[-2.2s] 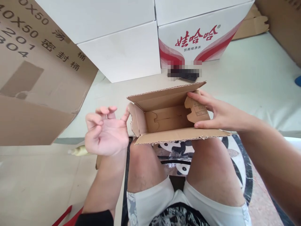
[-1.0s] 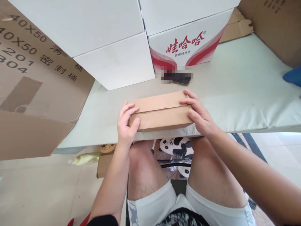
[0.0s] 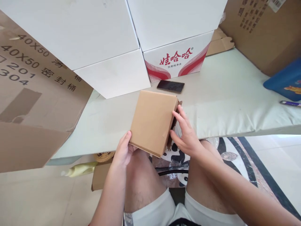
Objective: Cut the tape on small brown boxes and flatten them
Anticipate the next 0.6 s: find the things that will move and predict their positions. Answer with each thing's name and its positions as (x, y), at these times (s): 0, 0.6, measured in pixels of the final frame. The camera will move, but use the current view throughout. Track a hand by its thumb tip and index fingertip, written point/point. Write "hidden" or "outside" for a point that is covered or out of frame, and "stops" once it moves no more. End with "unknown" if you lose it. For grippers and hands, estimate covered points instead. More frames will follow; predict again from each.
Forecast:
right hand: (172, 131)/(171, 111) (170, 140)/(171, 121)

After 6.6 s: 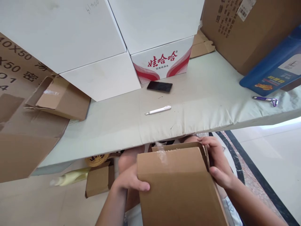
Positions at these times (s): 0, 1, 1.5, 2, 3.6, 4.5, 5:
small brown cardboard box: (179, 185) (163, 157) (157, 141) (162, 143) (200, 51) stops
small brown box with clear tape: (61, 99) (61, 99) (61, 99) (61, 99) (61, 99) (62, 102) (59, 116)
right hand: (212, 167)/(200, 146) (194, 150)/(192, 137) (181, 169)/(172, 163) unknown

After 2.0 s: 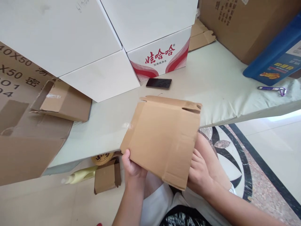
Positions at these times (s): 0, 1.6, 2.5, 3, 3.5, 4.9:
small brown cardboard box: (162, 139) (200, 42) stops
small brown box with clear tape: (63, 100) (63, 100) (64, 104) (62, 118) (127, 131) (154, 120)
left hand: (128, 148)/(135, 138) (146, 119)/(145, 112) (55, 106)/(45, 109) (44, 122)/(38, 130) (97, 156)/(102, 155) (132, 128)/(132, 118)

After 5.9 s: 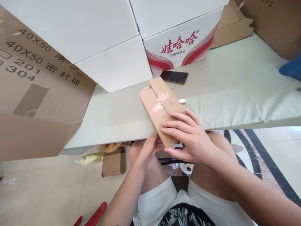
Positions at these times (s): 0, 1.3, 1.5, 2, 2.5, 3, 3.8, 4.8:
small brown box with clear tape: (164, 110) (168, 112) (167, 113) (165, 114) (165, 113) (166, 113) (167, 114) (160, 137)
white utility knife: (182, 101) (201, 93) (171, 98) (165, 107) (166, 108) (164, 110) (223, 110) (226, 106)
right hand: (164, 148)/(162, 132) (213, 95)/(208, 98) (190, 97)/(185, 97) (173, 113)/(176, 114) (176, 116)/(173, 112) (175, 120)/(171, 115) (225, 123)/(222, 113) (214, 117)/(214, 106)

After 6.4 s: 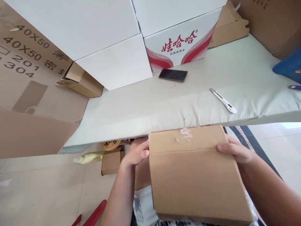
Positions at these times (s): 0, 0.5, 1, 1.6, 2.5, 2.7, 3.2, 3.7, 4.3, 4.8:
small brown box with clear tape: (195, 176) (182, 176) (159, 147) (159, 140) (170, 161) (175, 171) (277, 105) outside (219, 46) (219, 46)
left hand: (148, 153)/(164, 148) (147, 154)/(148, 137) (125, 143)/(129, 136) (123, 143)/(128, 137) unknown
right hand: (211, 140)/(198, 138) (204, 130)/(204, 124) (192, 149)/(187, 130) (210, 137)/(207, 133) (192, 162)/(190, 162) (205, 147)/(200, 133) outside (223, 36)/(228, 30) (153, 111)/(152, 106) (153, 113)/(152, 108)

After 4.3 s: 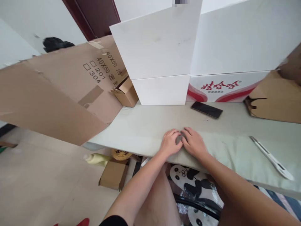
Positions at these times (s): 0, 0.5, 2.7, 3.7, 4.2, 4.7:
small brown box with clear tape: (277, 99) (277, 99) (279, 98) (292, 95) outside (285, 79)
small brown box with long flaps: (126, 93) (127, 94) (182, 109) stops
left hand: (180, 140)/(181, 136) (119, 95)/(121, 89) (171, 113)/(171, 114) (170, 115)/(170, 114) stops
right hand: (182, 137)/(181, 131) (181, 139)/(180, 133) (300, 105)/outside (299, 100)/(287, 102) outside (260, 98)/(262, 99)

